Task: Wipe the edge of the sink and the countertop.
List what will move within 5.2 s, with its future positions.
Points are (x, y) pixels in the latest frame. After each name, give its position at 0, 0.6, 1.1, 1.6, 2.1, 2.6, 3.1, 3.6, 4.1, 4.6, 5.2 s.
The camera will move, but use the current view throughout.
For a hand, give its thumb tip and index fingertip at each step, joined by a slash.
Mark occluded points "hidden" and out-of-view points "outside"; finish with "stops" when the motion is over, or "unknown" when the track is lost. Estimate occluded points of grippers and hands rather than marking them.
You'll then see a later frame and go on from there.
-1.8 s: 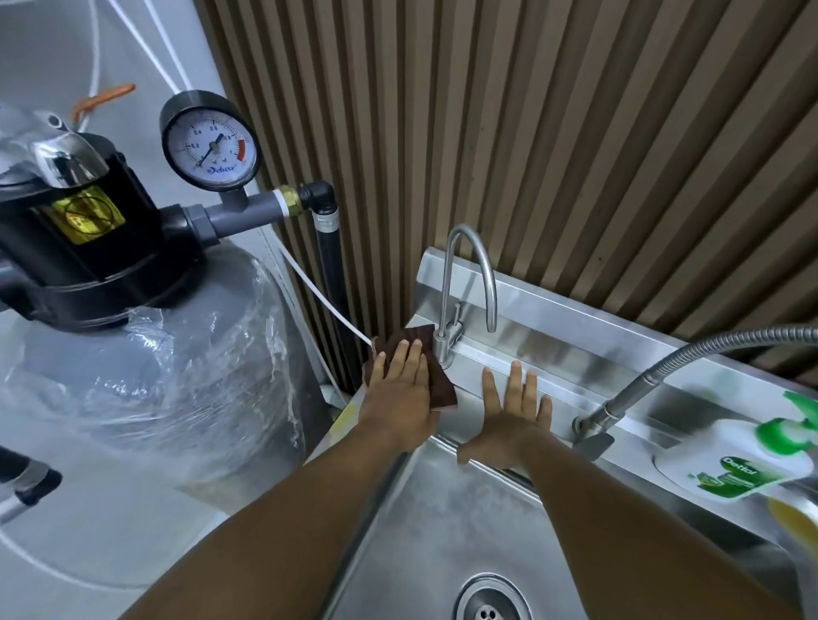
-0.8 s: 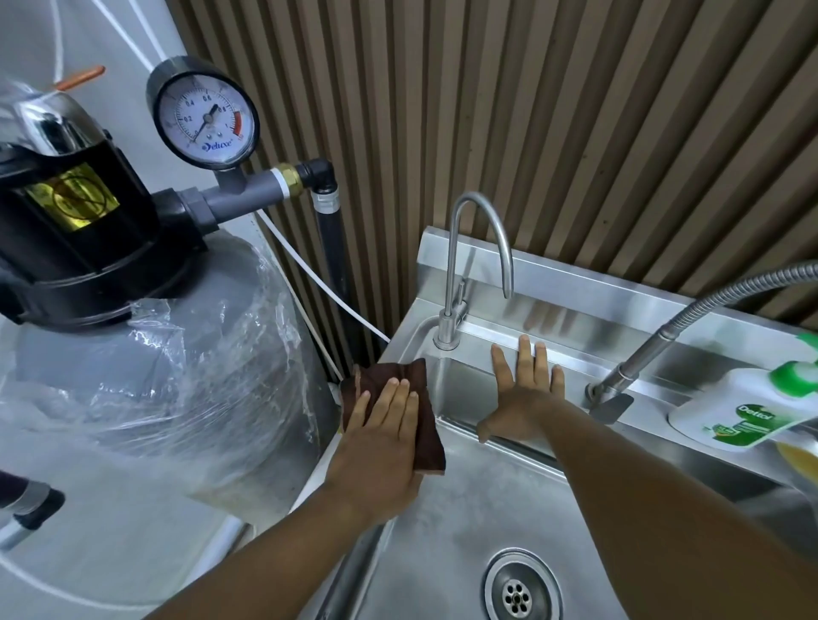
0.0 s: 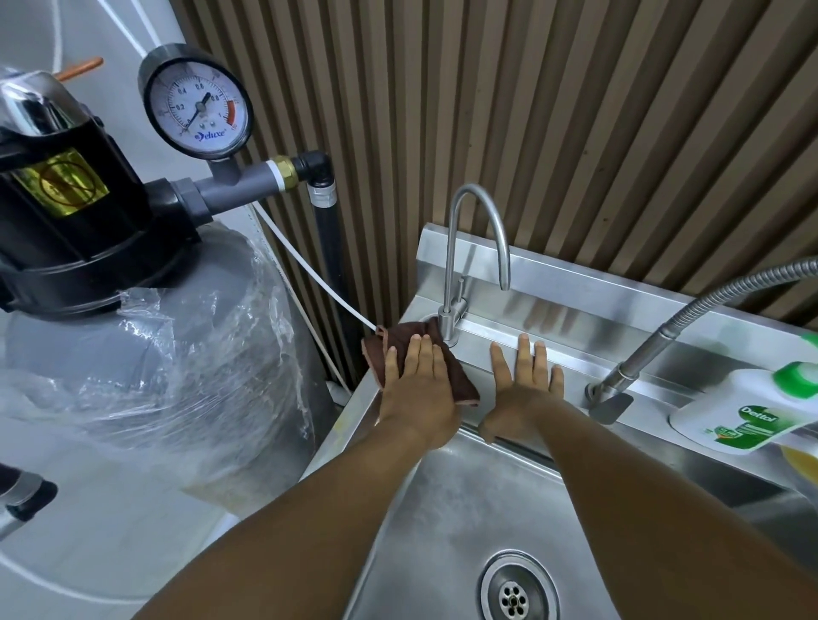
brown cleaning cloth: (417, 362) (385, 422) (402, 388) (408, 368) (384, 415) (412, 360) (389, 408) (387, 430) (417, 382) (424, 400) (367, 461)
left hand: (452, 394)/(435, 339) (414, 484)/(395, 415) (437, 430)/(420, 365) (443, 401)/(415, 346) (426, 451)/(388, 388) (443, 391)/(417, 337) (426, 447)/(401, 383) (413, 471)/(413, 402) (397, 425)/(425, 394) (445, 419)/(393, 394) (394, 526)/(384, 446)

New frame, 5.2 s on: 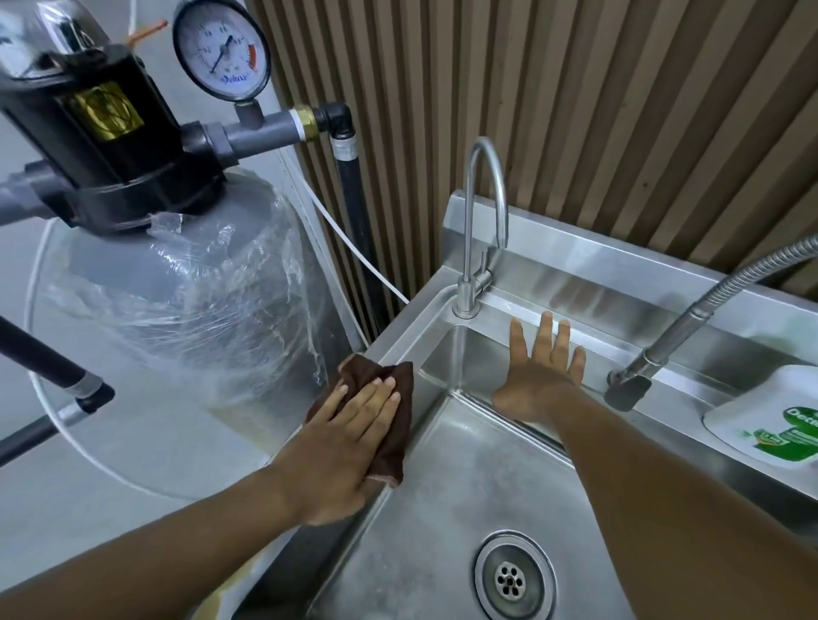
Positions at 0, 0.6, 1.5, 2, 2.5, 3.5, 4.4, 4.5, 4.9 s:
brown cleaning cloth: (371, 412) (366, 403) (371, 403) (321, 455) (319, 451) (227, 572) (267, 530) (243, 559) (248, 556)
left hand: (387, 475)/(389, 402) (394, 455)/(383, 388) (396, 456)/(397, 383) (342, 530)/(343, 454) (331, 525)/(346, 431) outside/(282, 545) (265, 601)/(305, 522) outside/(279, 552) outside/(284, 547)
right hand: (500, 395)/(517, 321) (506, 406)/(518, 324) (463, 427)/(441, 345) (419, 457)/(404, 369) (404, 564)/(416, 466) outside/(313, 615) outside outside outside

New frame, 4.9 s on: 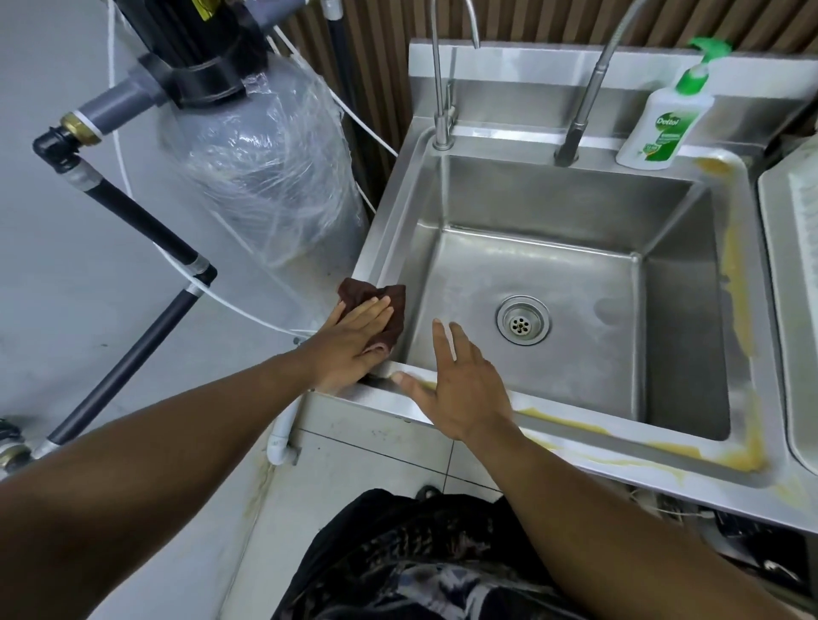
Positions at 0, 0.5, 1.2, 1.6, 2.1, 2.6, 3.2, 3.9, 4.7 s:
brown cleaning cloth: (373, 313) (376, 308) (402, 242) (408, 262) (401, 300) (398, 317) (400, 310) (372, 313) (357, 328)
left hand: (385, 346)/(391, 305) (388, 343)/(391, 300) (405, 296)/(402, 279) (390, 302)/(390, 293) (391, 322)/(358, 318) (392, 347)/(357, 342) (401, 346)/(360, 344) (392, 355)/(396, 309) (376, 359)/(367, 316)
right hand: (400, 373)/(438, 319) (401, 367)/(436, 317) (416, 360)/(451, 381) (419, 357)/(454, 374) (430, 354)/(456, 378) (454, 359)/(457, 371) (452, 359)/(458, 352) (446, 359)/(450, 350) (442, 362)/(444, 345)

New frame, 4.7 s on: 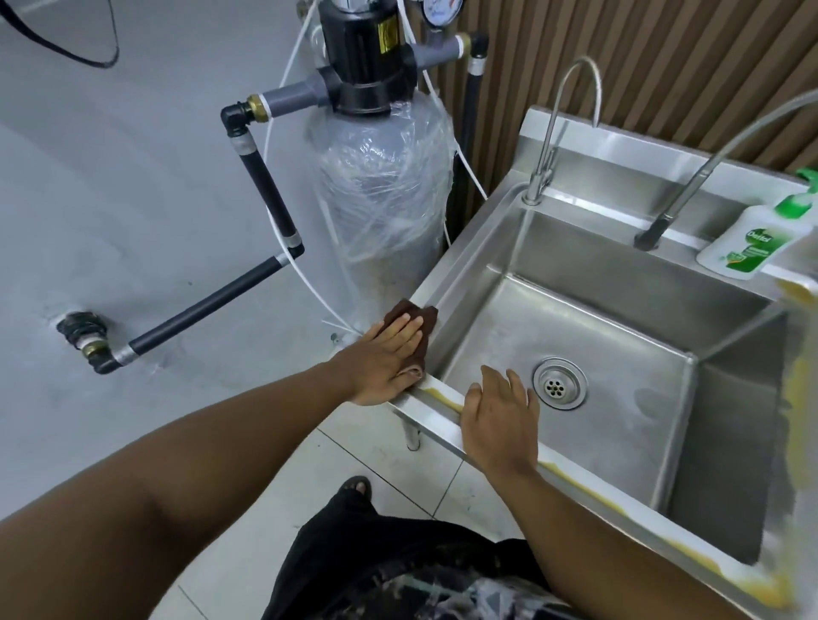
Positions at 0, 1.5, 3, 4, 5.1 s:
brown cleaning cloth: (410, 335) (399, 342) (446, 410) (421, 389) (404, 375)
left hand: (419, 368)/(421, 328) (408, 377)/(412, 335) (426, 447)/(469, 409) (394, 435)/(436, 390) (366, 416)/(413, 375)
right hand: (479, 390)/(483, 377) (482, 387)/(491, 376) (571, 424)/(580, 419) (570, 418)/(576, 413) (567, 417)/(571, 414)

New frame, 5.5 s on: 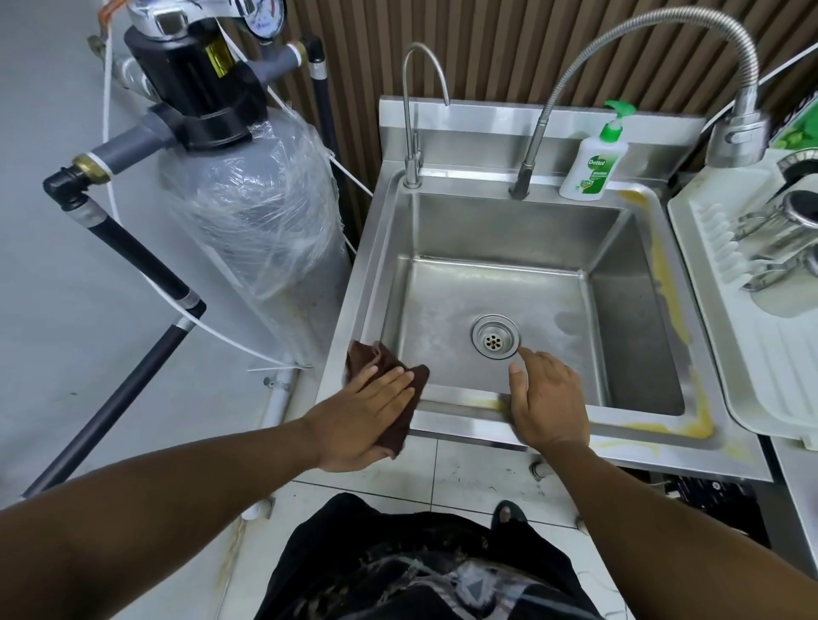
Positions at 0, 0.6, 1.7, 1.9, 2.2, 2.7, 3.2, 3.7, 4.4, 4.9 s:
brown cleaning cloth: (390, 390) (410, 405) (443, 399) (408, 402) (459, 409) (497, 420) (501, 422) (514, 425) (538, 424) (559, 422)
left hand: (391, 451)/(405, 390) (404, 440)/(421, 384) (442, 429)/(459, 392) (396, 450)/(422, 397) (460, 451)/(475, 396) (491, 465)/(503, 403) (519, 445)/(511, 397) (484, 413)/(468, 364) (500, 403)/(483, 360) (508, 390)/(496, 356)
right hand: (520, 363)/(521, 359) (524, 364)/(525, 358) (529, 361)/(530, 349) (530, 362)/(530, 347) (549, 359)/(544, 344) (584, 376)/(577, 360) (546, 398)/(550, 391) (561, 393)/(566, 381) (543, 432)/(540, 405) (514, 421)/(543, 410)

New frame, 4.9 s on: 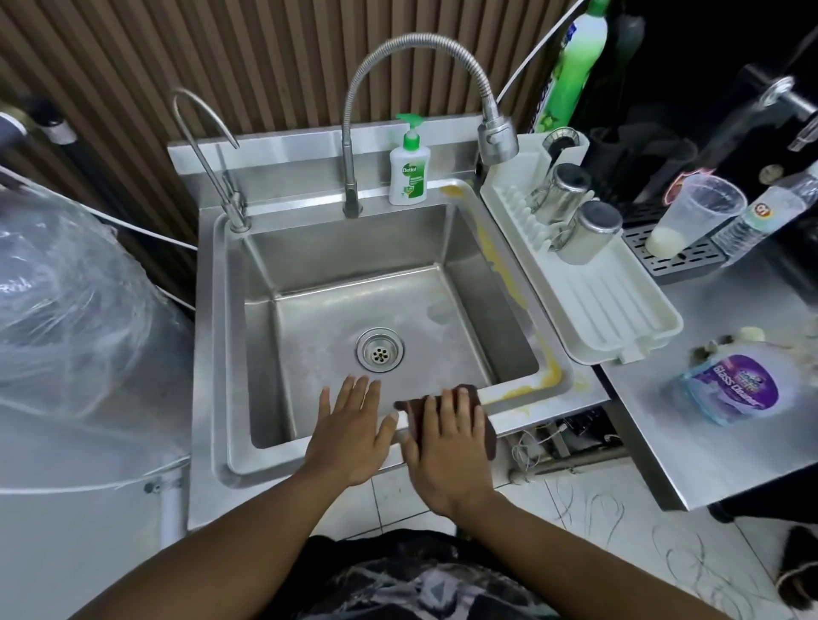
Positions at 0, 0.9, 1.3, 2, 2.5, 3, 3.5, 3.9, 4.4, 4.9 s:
brown cleaning cloth: (447, 421) (427, 423) (466, 415) (451, 423) (454, 423) (545, 398) (570, 398) (513, 408) (499, 409) (522, 396)
left hand: (392, 413)/(376, 379) (369, 399)/(363, 370) (332, 405)/(319, 378) (339, 408)/(322, 382) (404, 392)/(383, 370) (407, 390)/(382, 366) stops
right hand: (407, 438)/(432, 413) (399, 447)/(406, 424) (460, 408)/(456, 414) (458, 434)/(458, 427) (430, 428)/(442, 423) (543, 395)/(552, 399) (564, 392)/(601, 374) (475, 400)/(533, 386) (471, 410)/(514, 388) (500, 400)/(530, 372)

